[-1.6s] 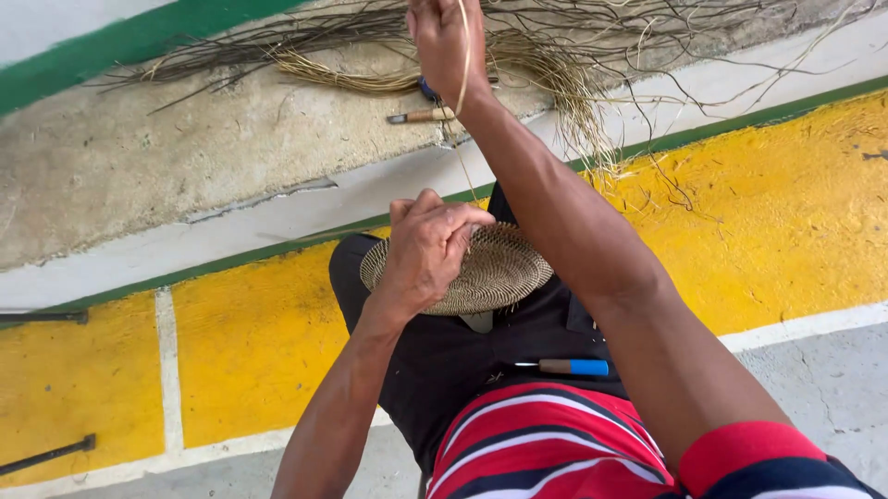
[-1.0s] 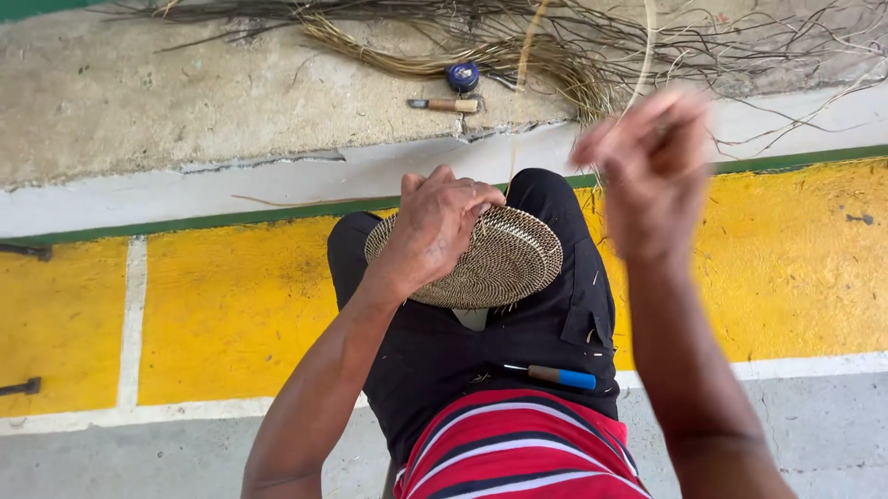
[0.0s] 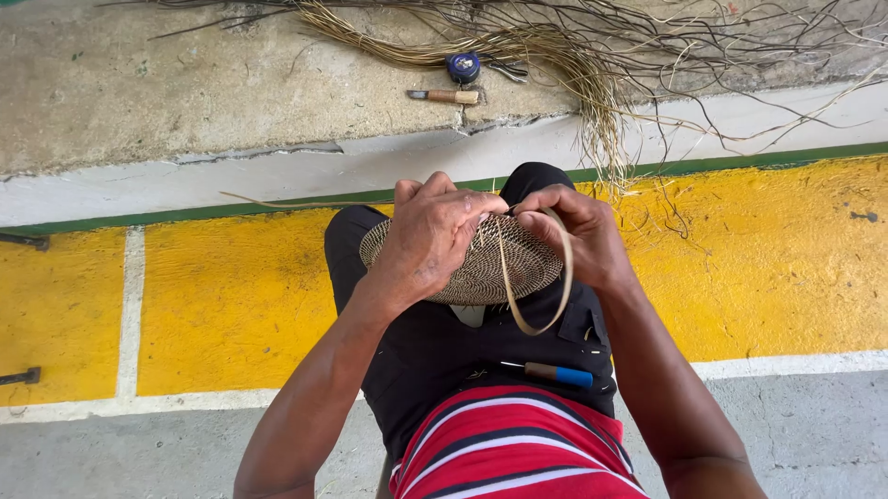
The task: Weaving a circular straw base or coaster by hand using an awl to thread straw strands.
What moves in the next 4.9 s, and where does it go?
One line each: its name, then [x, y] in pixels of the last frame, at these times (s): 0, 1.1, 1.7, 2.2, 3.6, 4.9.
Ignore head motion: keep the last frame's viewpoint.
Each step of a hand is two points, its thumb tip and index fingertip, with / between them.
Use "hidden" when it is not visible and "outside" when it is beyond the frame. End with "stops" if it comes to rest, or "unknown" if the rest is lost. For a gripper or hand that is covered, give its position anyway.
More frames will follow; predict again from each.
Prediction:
thin pale straw strand: [533, 331] [544, 266] [505, 148] [526, 164] [541, 372] [528, 149]
left hand: [488, 222]/[505, 208] [492, 239]/[515, 222] [483, 234]/[503, 223] [485, 210]/[499, 209] [485, 239]/[506, 221] [479, 199]/[489, 197]
right hand: [525, 223]/[525, 214] [533, 201]/[523, 193] outside outside/[868, 60] [505, 222]/[496, 220] outside

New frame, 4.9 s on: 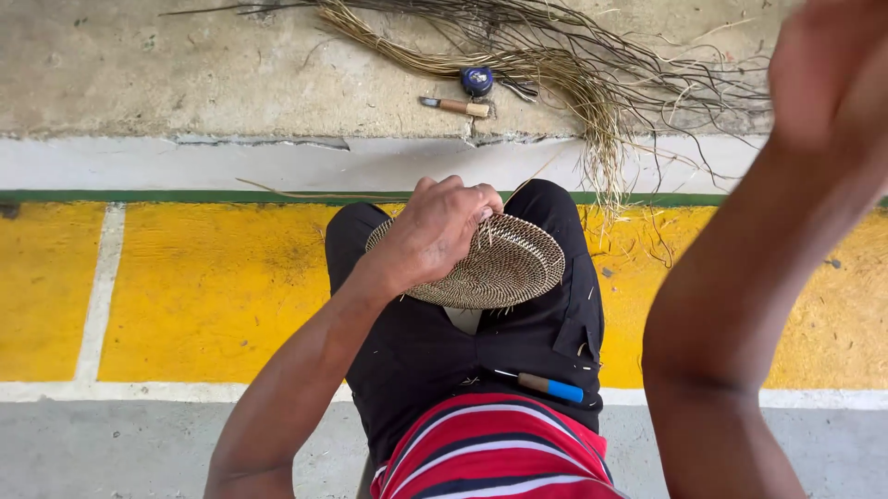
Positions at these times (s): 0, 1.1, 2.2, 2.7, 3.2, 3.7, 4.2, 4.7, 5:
thin pale straw strand: [541, 169] [576, 168] [543, 274] [546, 233] [549, 190] [552, 142] [510, 314] [479, 295] [483, 253]
left hand: [487, 212]/[496, 211] [482, 220]/[502, 203] [482, 237]/[503, 226] [481, 234]/[500, 227] [472, 211]/[486, 204] [472, 215]/[488, 203] [472, 230]/[493, 218] [477, 243]/[493, 233] [476, 236]/[489, 228]
right hand: outside [510, 229]/[516, 225] [509, 190]/[497, 193] unknown

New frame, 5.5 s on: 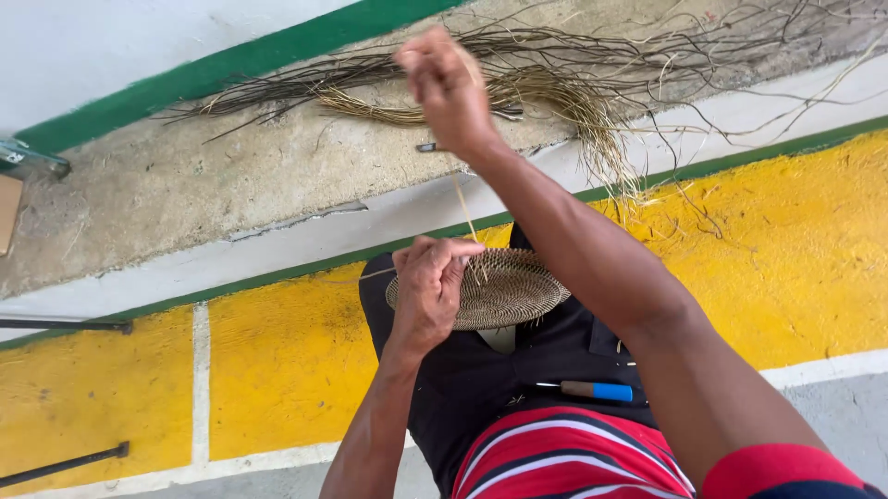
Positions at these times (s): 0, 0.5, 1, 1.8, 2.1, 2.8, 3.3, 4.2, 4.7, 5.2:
round woven straw base: [484, 290] [481, 283] [477, 286] [480, 298] [485, 295] [491, 292] [494, 284] [509, 304] [504, 302] [494, 311]
thin pale straw strand: [463, 205] [476, 183] [492, 157] [504, 331] [485, 264] [459, 216] [443, 197] [598, 254] [573, 244] [554, 224]
left hand: [475, 257]/[485, 252] [464, 239]/[478, 232] [468, 242]/[481, 228] [470, 276]/[485, 257] [470, 271]/[483, 254] [470, 264]/[482, 253] [455, 261]/[451, 250] [517, 344]/[504, 330] [474, 321]/[466, 316] [493, 332]/[471, 322]

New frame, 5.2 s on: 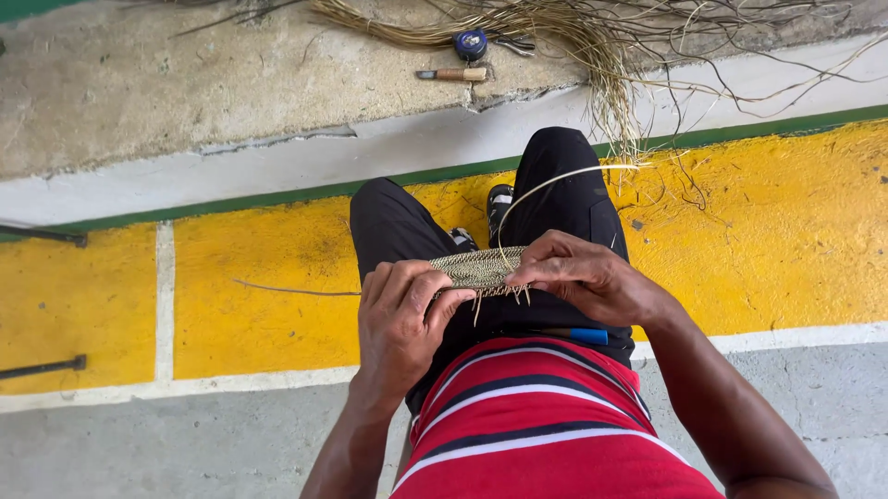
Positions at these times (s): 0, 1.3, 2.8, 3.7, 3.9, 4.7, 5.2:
round woven straw base: [475, 270] [482, 243] [474, 239] [479, 235] stops
thin pale straw strand: [548, 182] hidden [557, 118] [541, 287] [502, 144] [476, 138] [520, 90]
left hand: [471, 293]/[450, 281] [499, 190]/[497, 183] [486, 193]/[508, 174] [481, 206]/[510, 189] [487, 206]/[514, 191] [489, 196]/[508, 185] [494, 197]/[493, 188]
right hand: [540, 289]/[514, 277] [528, 176]/[519, 152] [516, 208]/[525, 200] [502, 184]/[493, 180] [516, 69]/[513, 83] outside/[430, 10] [638, 74]/[633, 69]

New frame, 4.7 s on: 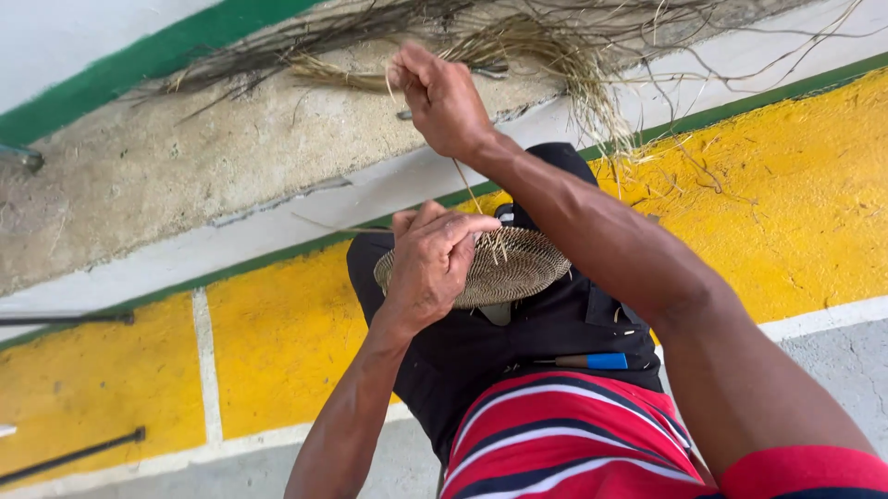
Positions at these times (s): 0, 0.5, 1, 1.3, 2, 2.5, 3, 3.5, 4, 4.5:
thin pale straw strand: [463, 180] [479, 144] [519, 156] [517, 164] [526, 330] [505, 260] [451, 177] [496, 99] [511, 159] [518, 285]
left hand: [478, 235]/[494, 222] [484, 235]/[483, 226] [490, 246]/[486, 225] [489, 249]/[487, 223] [475, 259]/[498, 237] [476, 253]/[493, 233] [477, 247]/[487, 233] [463, 221]/[475, 206] [464, 221]/[474, 201] [463, 246]/[486, 221]
right hand: [404, 63]/[404, 78] [580, 117]/[576, 112] [508, 248]/[506, 236] [503, 246]/[501, 235] [494, 229]/[485, 227] [482, 210]/[477, 212] [430, 76]/[436, 90] [511, 197]/[521, 168] [497, 219]/[498, 206] [483, 215]/[470, 211]

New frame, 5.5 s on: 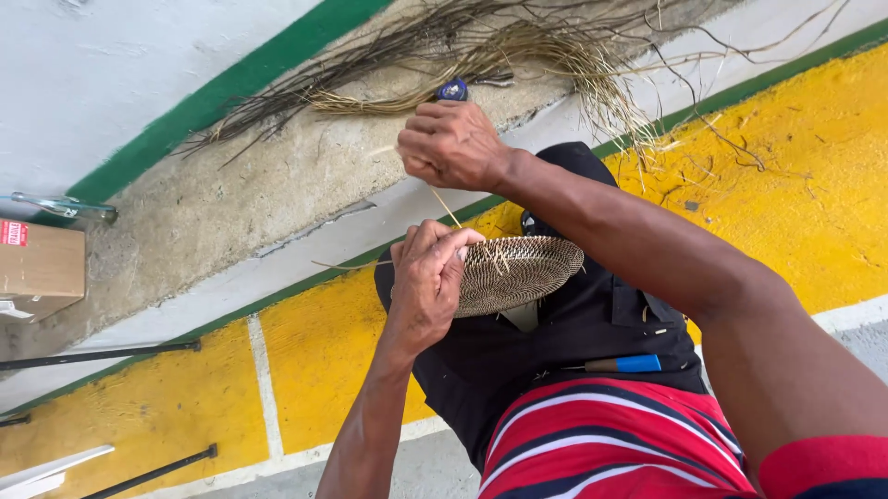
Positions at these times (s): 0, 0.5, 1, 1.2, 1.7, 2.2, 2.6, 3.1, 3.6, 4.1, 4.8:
round woven straw base: [490, 276] [488, 274] [482, 274] [476, 282] [473, 287] [476, 286] [480, 282] [478, 284] [478, 291] [475, 328] [475, 325]
thin pale straw strand: [443, 204] [473, 139] [484, 195] [499, 237] [513, 263] [496, 225] [469, 197] [466, 155] [501, 208] [557, 402] [588, 375]
left hand: [466, 246]/[479, 234] [465, 238]/[476, 224] [465, 237]/[473, 216] [460, 240]/[467, 214] [470, 258]/[473, 229] [467, 248]/[465, 239] [468, 243]/[469, 239] [466, 239]/[476, 224] [468, 249]/[472, 227] [507, 361]/[453, 365] [490, 367]/[475, 351]
right hand: [403, 137]/[424, 146] [496, 227]/[494, 207] [493, 239]/[485, 226] [496, 246]/[485, 232] [484, 198]/[481, 197] [468, 191]/[480, 205] [442, 131]/[464, 149] [492, 227]/[497, 205] [491, 255]/[485, 241] [521, 347]/[524, 326] [549, 353]/[534, 334]

